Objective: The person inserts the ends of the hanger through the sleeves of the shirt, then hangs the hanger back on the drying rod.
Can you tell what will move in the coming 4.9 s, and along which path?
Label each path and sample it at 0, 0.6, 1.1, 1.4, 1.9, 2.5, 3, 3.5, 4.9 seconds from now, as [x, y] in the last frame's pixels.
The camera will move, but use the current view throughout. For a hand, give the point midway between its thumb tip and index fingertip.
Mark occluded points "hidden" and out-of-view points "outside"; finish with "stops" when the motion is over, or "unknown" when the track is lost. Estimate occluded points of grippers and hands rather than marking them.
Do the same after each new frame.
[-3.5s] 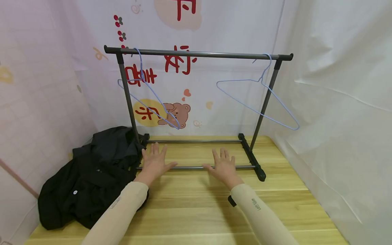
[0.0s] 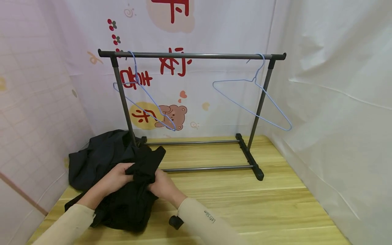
black button-up shirt: [130, 196] [178, 170] [174, 173] [174, 173] [175, 176] [173, 176] [172, 176] [171, 172] [182, 177]
left hand: [142, 176] [165, 166] [144, 184] [143, 161] [161, 170] [154, 156] [152, 160] [159, 144] unknown
right hand: [146, 180] [196, 156] [208, 161] [188, 161] [184, 166] [185, 164] [182, 164] [184, 163] [216, 169]

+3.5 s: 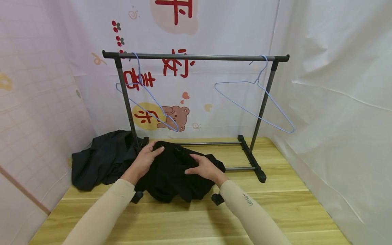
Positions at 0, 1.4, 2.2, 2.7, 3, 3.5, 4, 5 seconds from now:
black button-up shirt: [173, 173] [185, 178] [188, 179] stops
right hand: [186, 163] [218, 171] [214, 171] [219, 165] [225, 154] [247, 119] [273, 96] [271, 94]

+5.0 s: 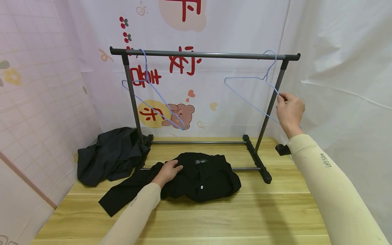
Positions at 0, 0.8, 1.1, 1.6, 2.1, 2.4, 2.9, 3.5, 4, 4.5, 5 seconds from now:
light blue wire hanger: [265, 80] [272, 75] [270, 81] [256, 102] [240, 127] [234, 139] [226, 143] [220, 144] [213, 149] [205, 152] [197, 153]
right hand: [281, 93] [287, 91] [285, 98] [274, 115] [261, 134] [255, 143] [246, 147] [239, 148] [231, 152] [223, 156] [215, 159]

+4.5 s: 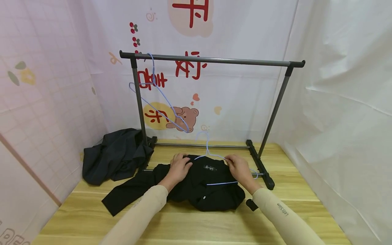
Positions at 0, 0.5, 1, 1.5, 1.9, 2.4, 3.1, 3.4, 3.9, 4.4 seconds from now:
black button-up shirt: [196, 184] [195, 184] [195, 185] [193, 185] [194, 182] [192, 180] [189, 174] [190, 176] [185, 173] [180, 171]
light blue wire hanger: [208, 155] [200, 156] [205, 160] [207, 163] [216, 163] [218, 163] [226, 159] [227, 161] [228, 160] [222, 159]
left hand: [192, 162] [196, 157] [202, 161] [197, 166] [180, 170] [161, 169] [152, 157] [141, 166] [130, 155] [131, 158]
right hand: [226, 160] [217, 162] [205, 161] [205, 166] [212, 167] [215, 168] [225, 165] [226, 167] [224, 163] [220, 162]

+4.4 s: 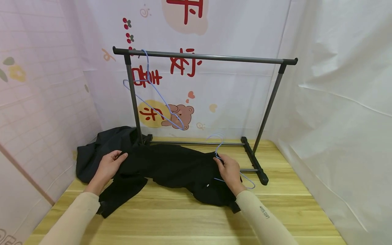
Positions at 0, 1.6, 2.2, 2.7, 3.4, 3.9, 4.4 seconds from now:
black button-up shirt: [176, 169] [174, 174] [185, 174] [182, 171] [182, 176] [179, 176] [174, 175]
light blue wire hanger: [217, 157] [216, 161] [216, 161] [218, 150] [203, 150] [189, 148] [178, 145]
left hand: [125, 156] [77, 168] [177, 160] [162, 159] [191, 151] [179, 151] [167, 151]
right hand: [215, 159] [214, 163] [214, 163] [216, 153] [204, 151] [218, 166] [220, 182]

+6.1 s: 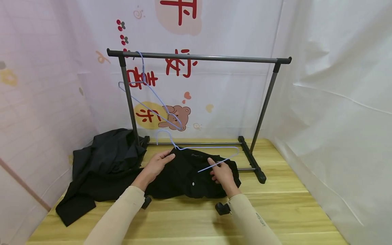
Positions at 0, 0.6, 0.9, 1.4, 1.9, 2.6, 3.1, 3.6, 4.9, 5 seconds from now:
black button-up shirt: [176, 177] [177, 177] [177, 176] [181, 175] [183, 177] [185, 177] [195, 168] [193, 171] [192, 166] [192, 165]
light blue wire hanger: [181, 149] [174, 149] [171, 149] [175, 153] [183, 154] [196, 153] [225, 138] [220, 144] [203, 136] [202, 134]
left hand: [176, 155] [168, 154] [169, 151] [174, 156] [182, 154] [187, 157] [164, 157] [160, 149] [180, 144] [178, 144]
right hand: [212, 164] [222, 156] [225, 154] [227, 151] [213, 155] [216, 161] [244, 148] [241, 154] [245, 161] [244, 165]

